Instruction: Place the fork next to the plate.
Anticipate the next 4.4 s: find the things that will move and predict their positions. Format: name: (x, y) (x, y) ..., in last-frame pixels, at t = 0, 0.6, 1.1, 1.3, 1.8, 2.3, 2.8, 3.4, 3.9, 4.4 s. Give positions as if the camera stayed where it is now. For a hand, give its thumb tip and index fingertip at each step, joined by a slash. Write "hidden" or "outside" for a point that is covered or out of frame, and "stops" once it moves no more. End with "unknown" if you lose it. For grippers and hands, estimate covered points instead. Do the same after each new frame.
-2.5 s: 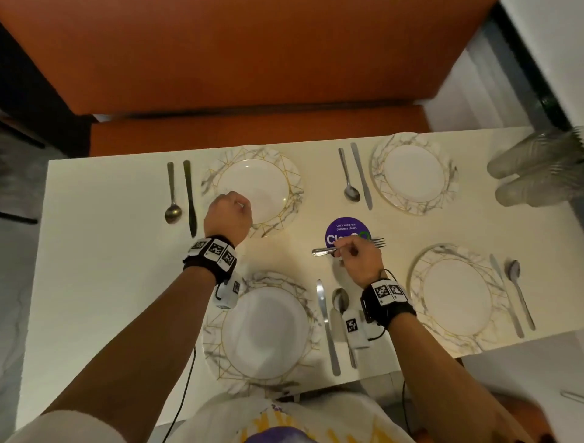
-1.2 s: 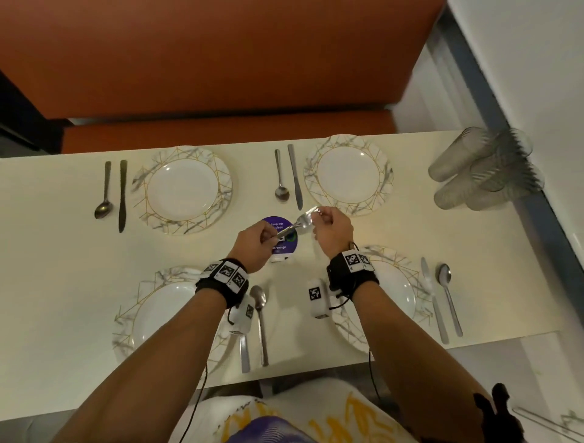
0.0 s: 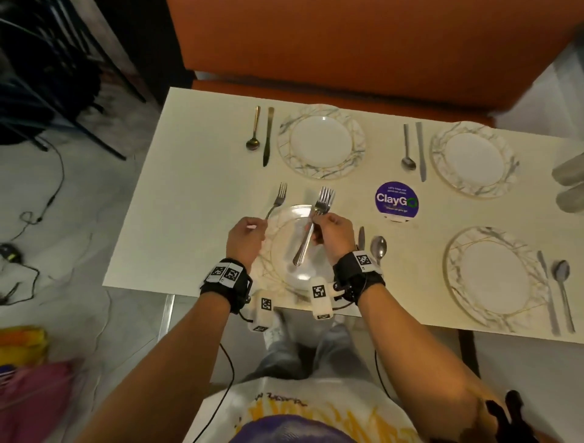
silver fork: (272, 208) (243, 231) (246, 233) (247, 231) (239, 227) (241, 248) stops
silver fork: (314, 225) (306, 230) (314, 234) (321, 236) (324, 238) (327, 240) (328, 241) (375, 239) (442, 246) (479, 250)
left hand: (262, 226)/(266, 226) (242, 247)/(241, 249) (251, 237)/(239, 235) (250, 237)/(244, 235) (241, 234)/(235, 234) (244, 237)/(239, 243) (238, 227)/(234, 239) (378, 226)/(373, 222) (442, 235)/(438, 232) (432, 252)/(433, 252)
right hand: (315, 220)/(312, 226) (307, 224)/(303, 230) (318, 230)/(312, 231) (324, 230)/(321, 234) (327, 232)/(324, 236) (330, 232)/(326, 238) (330, 235)/(326, 239) (377, 235)/(374, 242) (444, 245)/(441, 245) (480, 248)/(477, 253)

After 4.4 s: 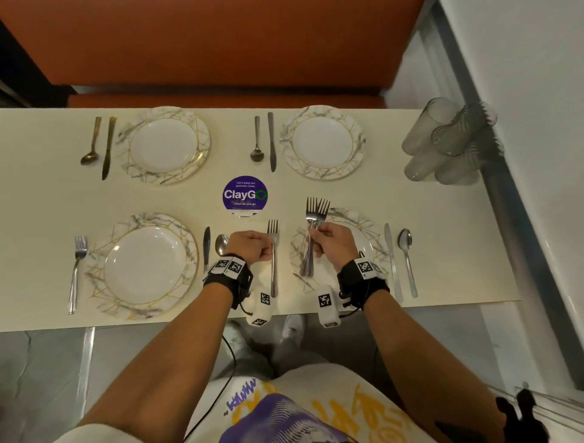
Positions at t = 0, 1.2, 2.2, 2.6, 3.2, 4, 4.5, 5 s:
silver fork: (274, 258) (282, 264) (283, 273) stops
silver fork: hidden hidden hidden hidden (321, 168) (374, 142) (370, 141) (370, 140)
silver fork: (312, 234) (327, 245) (301, 216) (280, 227) (292, 152) (325, 136) (321, 137) (321, 138)
left hand: (269, 243)/(270, 243) (281, 248)/(277, 248) (294, 234)/(300, 235) (273, 234)/(281, 237) (295, 168)/(292, 174) (312, 155)/(322, 155) stops
right hand: (312, 232)/(310, 236) (328, 242)/(324, 247) (302, 213)/(301, 220) (296, 196)/(297, 195) (332, 159)/(329, 159) (379, 149)/(373, 152) (375, 149)/(373, 155) (374, 144)/(373, 153)

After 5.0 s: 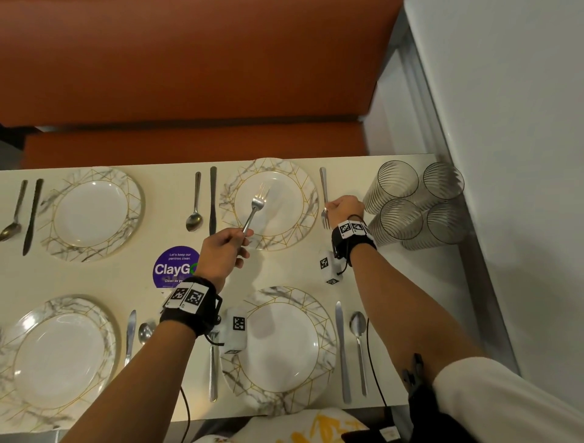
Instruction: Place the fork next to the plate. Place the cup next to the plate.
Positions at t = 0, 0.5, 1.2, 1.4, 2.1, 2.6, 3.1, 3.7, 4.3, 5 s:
silver fork: (252, 214) (247, 221) (114, 261) (98, 266) (147, 208) stops
left hand: (240, 236)/(250, 234) (232, 246)/(242, 239) (105, 255)/(103, 249) (88, 248)/(90, 245) (102, 267)/(108, 266) (104, 265)/(110, 264) (101, 264)/(107, 264) (107, 264)/(113, 263) (264, 237)/(270, 237) (391, 242)/(425, 212)
right hand: (329, 203)/(329, 211) (271, 203)/(264, 188) (130, 273)/(134, 270) (109, 272)/(109, 268) (151, 214)/(153, 218) (152, 211)/(160, 220) (154, 211)/(161, 222) (152, 217)/(153, 224) (302, 224)/(300, 223) (453, 234)/(457, 208)

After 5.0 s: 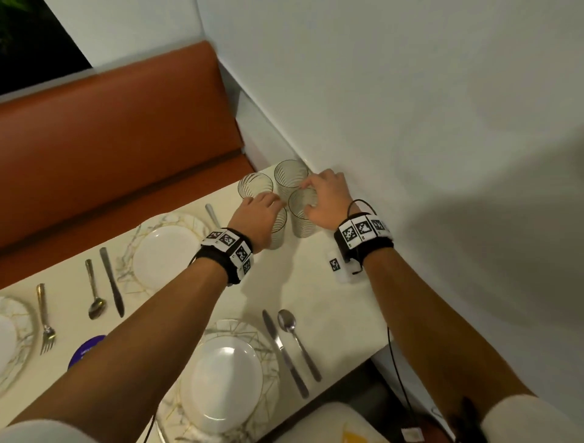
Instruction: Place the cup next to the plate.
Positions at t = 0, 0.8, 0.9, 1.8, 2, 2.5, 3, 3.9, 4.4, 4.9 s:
ribbed clear glass: (273, 224) (146, 294) (103, 320) outside outside outside outside stops
ribbed clear glass: (304, 210) (210, 252) (166, 275) (9, 415) (9, 417) (1, 424) outside stops
ribbed clear glass: (255, 187) (255, 187) (255, 187) (255, 187) (255, 187) (255, 187) (255, 187) (263, 196) (237, 207) (161, 272)
ribbed clear glass: (291, 177) (291, 177) (291, 177) (291, 177) (291, 177) (291, 177) (291, 177) (289, 185) (288, 190) (239, 253)
left hand: (270, 238)/(284, 203) (134, 306)/(110, 274) (81, 335)/(57, 302) outside outside outside outside (273, 208)/(257, 166) (241, 220)/(228, 185) (160, 288)/(140, 251)
right hand: (306, 210)/(302, 190) (186, 289)/(186, 240) (132, 318)/(133, 265) outside outside outside (27, 375)/(35, 356) (281, 196)/(278, 157) (280, 199)/(279, 173) (222, 268)/(224, 236)

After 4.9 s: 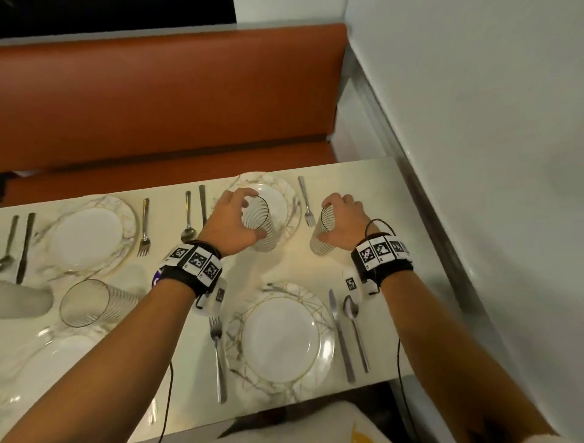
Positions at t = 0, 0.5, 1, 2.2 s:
ribbed clear glass: (258, 222) (229, 251) (229, 249) (225, 252)
ribbed clear glass: (325, 229) (311, 253) (313, 254) (320, 263)
left hand: (265, 235)/(258, 196) (232, 268)/(221, 228) (239, 262)/(219, 228) (232, 258)/(211, 223)
right hand: (319, 237)/(327, 208) (298, 271)/(303, 236) (285, 257)/(306, 232) (292, 259)/(312, 237)

